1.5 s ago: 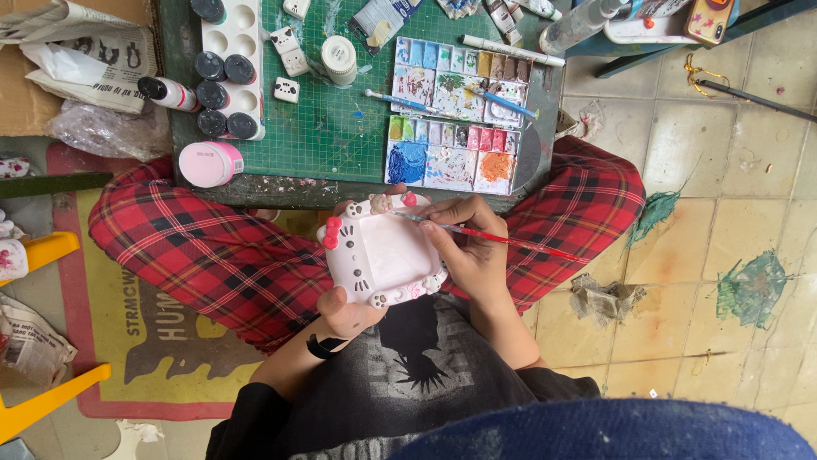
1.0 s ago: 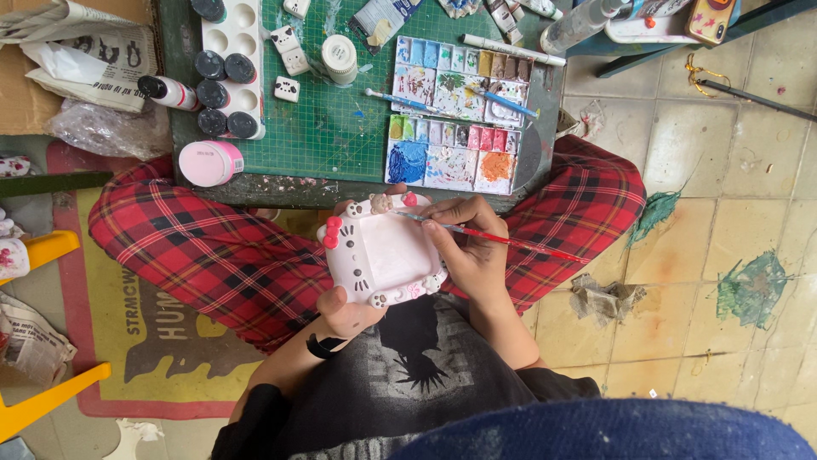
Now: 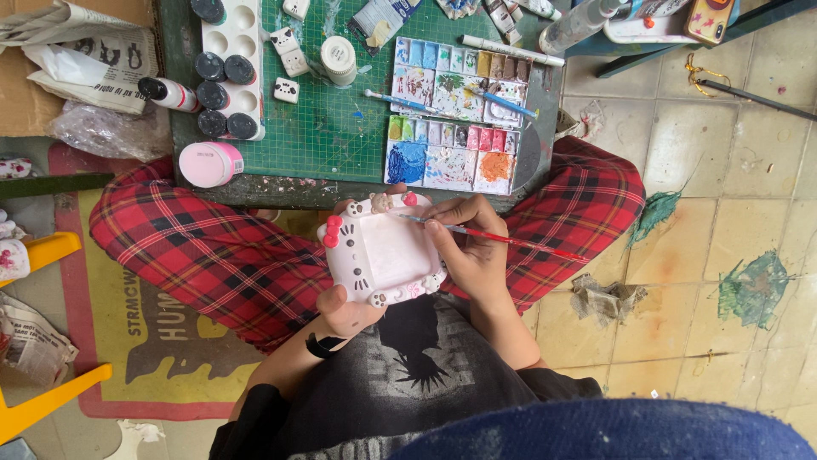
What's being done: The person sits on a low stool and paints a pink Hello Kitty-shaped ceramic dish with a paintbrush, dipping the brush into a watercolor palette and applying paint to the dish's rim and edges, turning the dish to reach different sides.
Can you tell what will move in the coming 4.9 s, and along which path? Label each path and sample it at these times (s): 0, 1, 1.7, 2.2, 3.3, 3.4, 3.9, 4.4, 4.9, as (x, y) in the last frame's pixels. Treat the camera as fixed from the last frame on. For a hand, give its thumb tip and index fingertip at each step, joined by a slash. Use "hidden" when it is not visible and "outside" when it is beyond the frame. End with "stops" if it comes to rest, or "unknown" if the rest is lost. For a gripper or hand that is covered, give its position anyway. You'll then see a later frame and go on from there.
pink Hello Kitty ceramic dish: (386, 250) (361, 234) (371, 237) (354, 223) (314, 174) (317, 173) (338, 207) (357, 218) (359, 223)
red-handled paintbrush: (492, 238) (516, 228) (511, 213) (502, 188) (499, 174) (499, 174) (483, 177) (468, 187) (485, 199)
left hand: (342, 290)/(383, 231) (272, 232)/(354, 170) (296, 229)/(382, 181) (263, 174)/(383, 167) (284, 164)/(319, 138) (286, 155)/(319, 136) (296, 190)/(352, 168) (313, 195)/(353, 180) (314, 197)/(361, 185)
right hand: (431, 222)/(447, 222) (482, 215)/(486, 210) (472, 206)/(467, 210) (471, 185)/(465, 190) (462, 167)/(458, 174) (459, 167)/(456, 174) (453, 173)/(448, 179) (443, 186)/(438, 188) (443, 195)/(444, 196)

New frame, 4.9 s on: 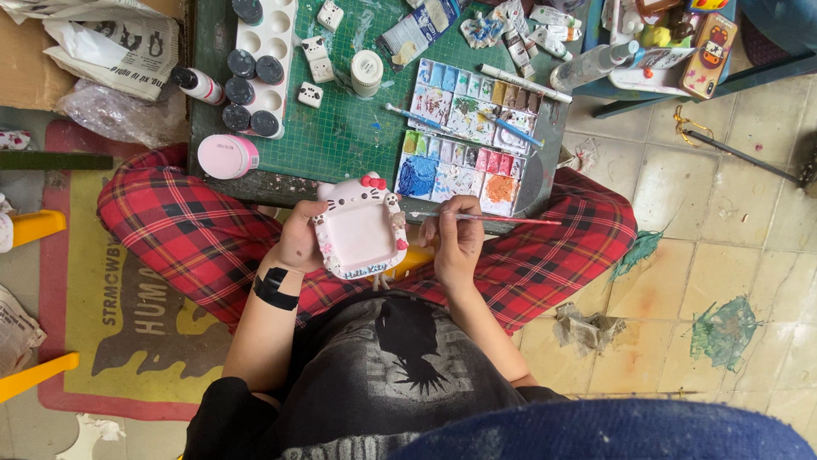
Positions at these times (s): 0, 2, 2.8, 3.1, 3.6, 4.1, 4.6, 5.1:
pink Hello Kitty ceramic dish: (361, 230) (336, 182) (328, 180) stops
red-handled paintbrush: (488, 218) hidden (545, 133) (546, 130) (537, 130) (538, 131) stops
left hand: (321, 201)/(366, 193) (290, 162)/(334, 139) (281, 160)/(331, 141) (281, 160)/(331, 141) (280, 158)/(336, 142) (283, 156)/(336, 141) (282, 158)/(325, 138) (283, 157)/(334, 143)
right hand: (448, 211)/(448, 212) outside (520, 116)/(524, 113) (518, 114)/(522, 111) (517, 115)/(519, 112) stops

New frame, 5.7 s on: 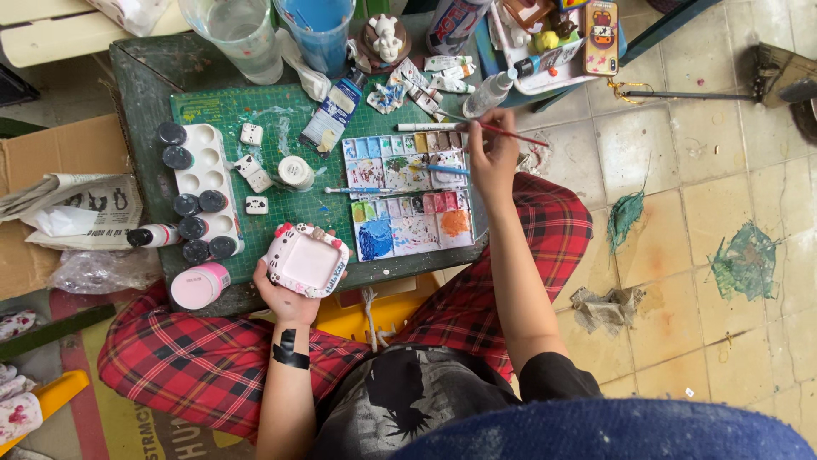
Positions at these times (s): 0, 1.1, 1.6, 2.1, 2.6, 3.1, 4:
red-handled paintbrush: (495, 129) (487, 160) (475, 164) (484, 159) (495, 157) (475, 162) (467, 158)
right hand: (469, 119)/(476, 117) (467, 155)/(471, 152) (457, 152)/(460, 148) (465, 150)/(468, 148) (472, 148)/(474, 150) (456, 155)/(460, 151) (450, 152)/(452, 148)

